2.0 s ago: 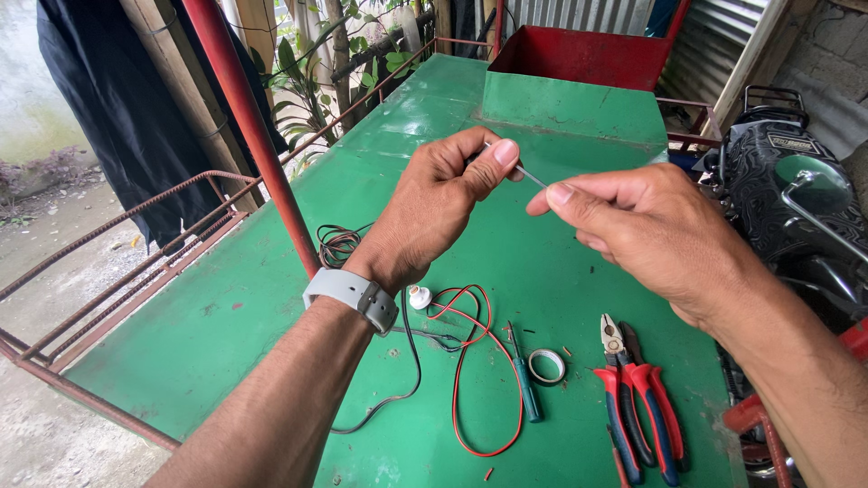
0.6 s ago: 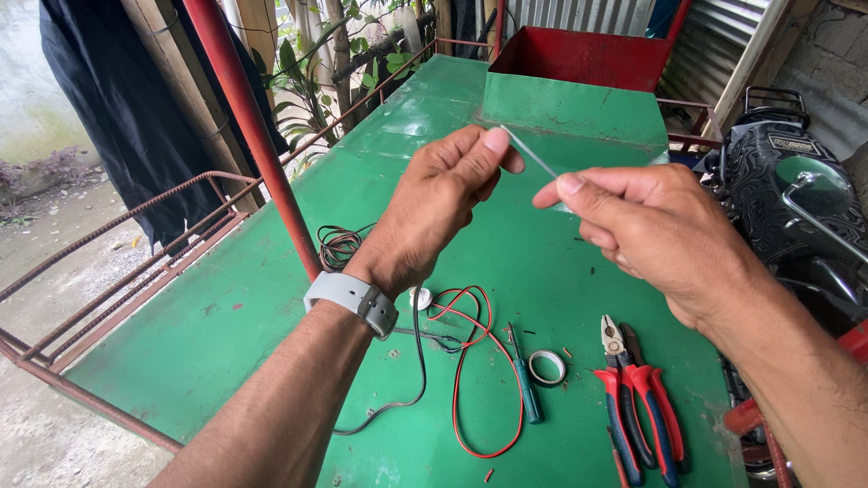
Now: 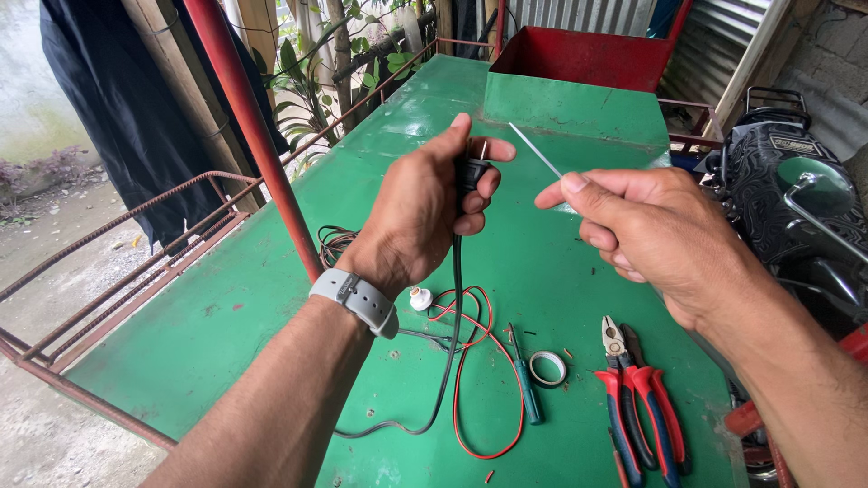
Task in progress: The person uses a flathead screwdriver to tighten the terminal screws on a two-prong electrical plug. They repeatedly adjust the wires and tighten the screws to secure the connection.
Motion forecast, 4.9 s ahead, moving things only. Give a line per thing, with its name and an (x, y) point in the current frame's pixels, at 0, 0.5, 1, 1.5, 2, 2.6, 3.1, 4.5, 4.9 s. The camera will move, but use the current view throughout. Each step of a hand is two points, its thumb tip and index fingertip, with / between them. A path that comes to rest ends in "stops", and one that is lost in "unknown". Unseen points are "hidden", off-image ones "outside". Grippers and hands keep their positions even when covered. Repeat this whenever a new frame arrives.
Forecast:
steel knife with grey handle: (548, 163) (538, 187) (539, 180) (538, 177) (536, 177) (536, 188) (536, 177) stops
black two-prong plug with cord: (472, 171) (471, 155) (474, 148) (473, 142) (485, 148) (487, 153) (485, 147) (492, 139) (489, 140)
left hand: (458, 118)/(500, 158) (495, 163)/(509, 146) (494, 151)/(512, 155) (494, 144)/(511, 139) (505, 159)/(515, 136) (506, 166)/(523, 143) (502, 160)/(518, 134) (515, 149)/(489, 143) (516, 148)/(489, 148)
right hand: (564, 175)/(543, 209) (553, 199)/(538, 223) (562, 197)/(540, 223) (552, 185)/(538, 222) (543, 188)/(539, 211) (550, 195)/(541, 235) (548, 185)/(537, 214) (562, 179)/(545, 212) (555, 188)/(546, 206)

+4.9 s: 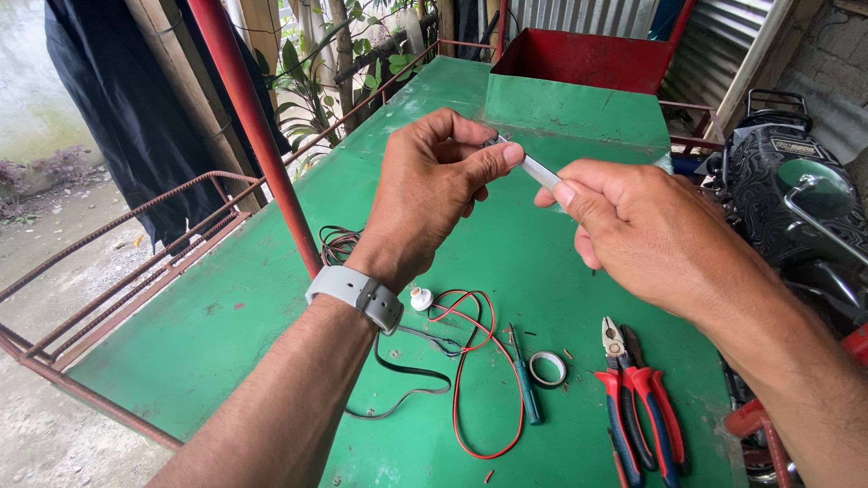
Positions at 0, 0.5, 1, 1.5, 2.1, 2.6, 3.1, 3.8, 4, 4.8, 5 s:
left hand: (520, 149)/(492, 150) (524, 144)/(503, 148) (523, 147)/(505, 141) (513, 145)/(496, 136) (523, 137)/(503, 134) (522, 141)/(506, 141) (526, 139)/(508, 136) (522, 140)/(503, 126) (523, 135)/(501, 122) (508, 149)/(495, 134) (489, 142)/(500, 128)
right hand: (558, 189)/(548, 208) (558, 194)/(547, 208) (551, 190)/(537, 218) (557, 193)/(544, 202) (560, 188)/(548, 194) (561, 194)/(547, 197) (563, 191)/(551, 197) (559, 193)/(547, 199) (557, 184)/(547, 192) (542, 189)/(525, 212) (556, 184)/(531, 207)

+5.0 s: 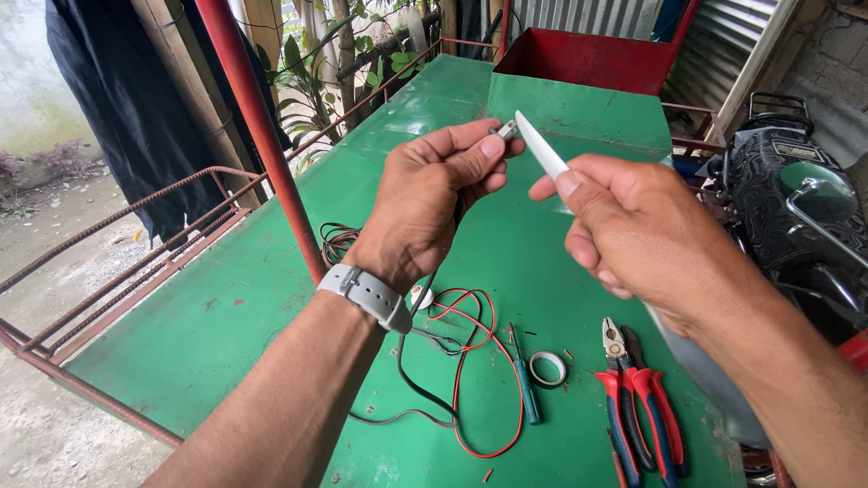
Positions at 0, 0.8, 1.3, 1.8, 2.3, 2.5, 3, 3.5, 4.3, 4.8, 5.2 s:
steel knife with grey handle: (549, 157) (538, 171) (548, 165) (546, 173) (547, 169) (547, 171) (547, 174) (546, 176) (549, 173) (540, 180) (543, 181)
black two-prong plug with cord: (499, 136) (498, 134) (492, 139) (490, 145) stops
left hand: (494, 139)/(505, 126) (501, 142)/(501, 121) (505, 152)/(501, 123) (515, 155)/(502, 128) stops
right hand: (561, 183)/(535, 205) (548, 184)/(527, 210) (563, 181)/(546, 213) (563, 194)/(552, 213) (567, 191)/(554, 206) (563, 191)/(550, 209) (566, 195)/(553, 211) (564, 196)/(552, 211) (564, 191)/(552, 204) (558, 206)/(548, 216) (558, 201)/(549, 216)

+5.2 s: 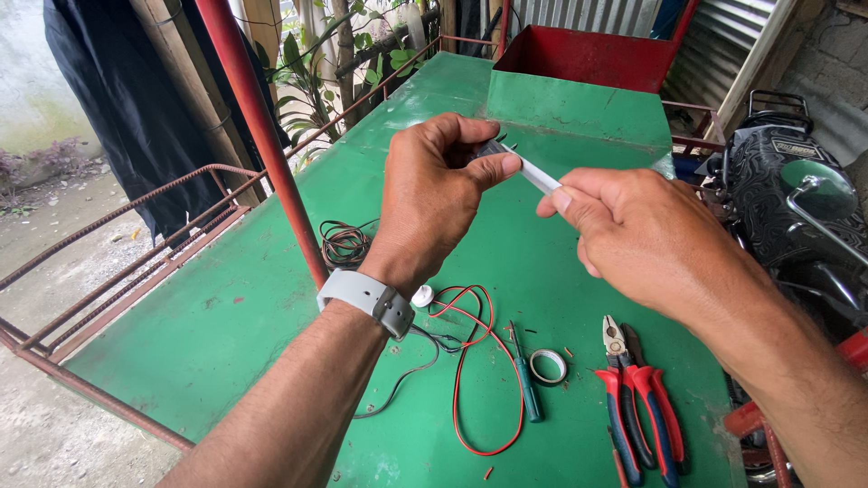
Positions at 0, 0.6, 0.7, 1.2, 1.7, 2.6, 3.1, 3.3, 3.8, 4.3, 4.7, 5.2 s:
steel knife with grey handle: (544, 180) (546, 177) (569, 161) (587, 155) (591, 141) (627, 262) (555, 160) (553, 169) (551, 178) (555, 173) (548, 178) (547, 179)
black two-prong plug with cord: (488, 149) (488, 150) (487, 148) (514, 166) (522, 169) (524, 162) (507, 156) stops
left hand: (516, 158)/(498, 135) (515, 162)/(497, 137) (513, 160)/(495, 135) (538, 181)/(520, 150) (544, 188)/(525, 160) (547, 172)/(533, 168) (530, 169)/(511, 163) (531, 170)/(510, 163) (531, 170)/(519, 166) stops
right hand: (560, 200)/(550, 215) (565, 201)/(555, 214) (575, 175)/(569, 199) (538, 156)/(535, 187) (558, 150)/(552, 180) (586, 111)/(560, 157) (561, 178)/(568, 235) (554, 185)/(569, 245) (549, 193)/(567, 253) (551, 187)/(569, 246) (544, 193)/(566, 250) (543, 196)/(567, 251)

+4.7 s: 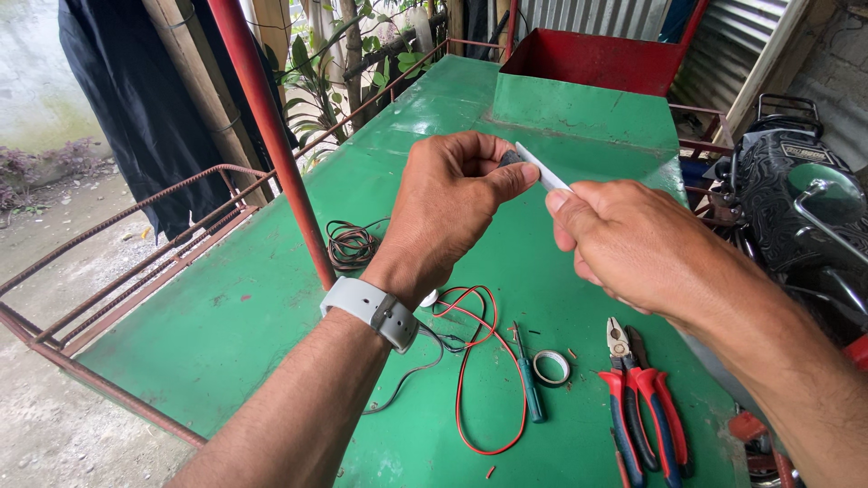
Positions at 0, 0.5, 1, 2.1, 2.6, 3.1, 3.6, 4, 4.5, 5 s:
steel knife with grey handle: (553, 180) (553, 182) (608, 165) (621, 210) (572, 187) (564, 196) (599, 174) (603, 172) (603, 171) (598, 249)
black two-prong plug with cord: (511, 159) (512, 159) (536, 174) (528, 169) (511, 162) (512, 158) (523, 172) (532, 186) (540, 195) (498, 160)
left hand: (534, 172)/(525, 167) (535, 174)/(525, 170) (557, 194)/(546, 178) (548, 186)/(531, 177) (530, 177)/(514, 163) (533, 172)/(516, 158) (541, 192)/(525, 171) (553, 209)/(544, 185) (555, 217)/(548, 196) (562, 167)/(541, 175)
right hand: (549, 196)/(571, 252) (548, 199)/(572, 253) (556, 157)/(559, 194) (611, 126)/(579, 175) (570, 205)/(590, 259) (566, 217)/(585, 261) (556, 174)/(548, 202) (559, 178)/(559, 201) (560, 165)/(556, 203) (568, 190)/(555, 234)

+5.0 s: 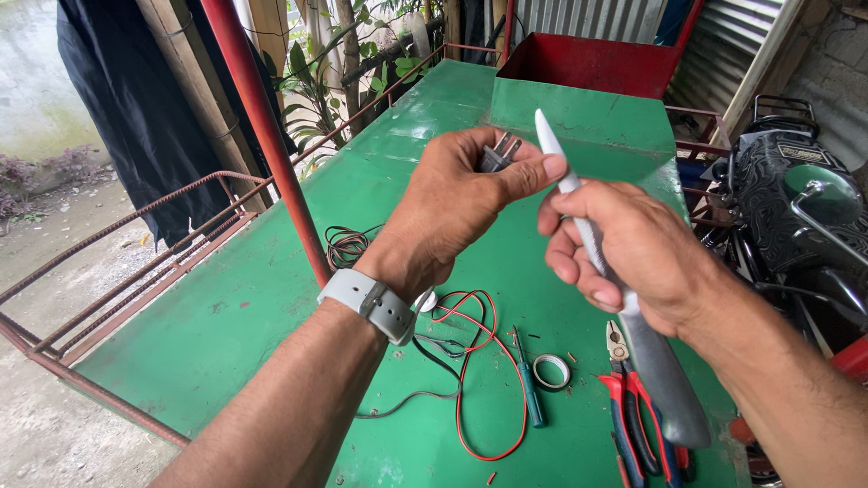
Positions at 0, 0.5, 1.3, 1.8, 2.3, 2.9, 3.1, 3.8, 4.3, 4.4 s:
steel knife with grey handle: (594, 248) (584, 283) (577, 305) (608, 272) (630, 256) (639, 246) (638, 251) (623, 254) stops
black two-prong plug with cord: (494, 160) (492, 149) (471, 145) (492, 158) (508, 136) (515, 128) (514, 131) (519, 123) (521, 133) (520, 133)
left hand: (557, 167)/(537, 175) (556, 142)/(531, 170) (524, 134)/(508, 157) (517, 146)/(500, 150) (527, 140)/(537, 131) (529, 128)/(542, 136) (542, 123)/(545, 137) (546, 120)/(538, 131) (573, 136)/(527, 161) (572, 138)/(528, 158)
right hand: (564, 189)/(551, 233) (556, 207)/(533, 246) (557, 233)/(536, 268) (599, 193)/(563, 250) (622, 169)/(575, 236) (617, 177)/(585, 228) (616, 181)/(584, 231) (609, 187)/(600, 257) (605, 186)/(595, 257) (599, 184)/(592, 256)

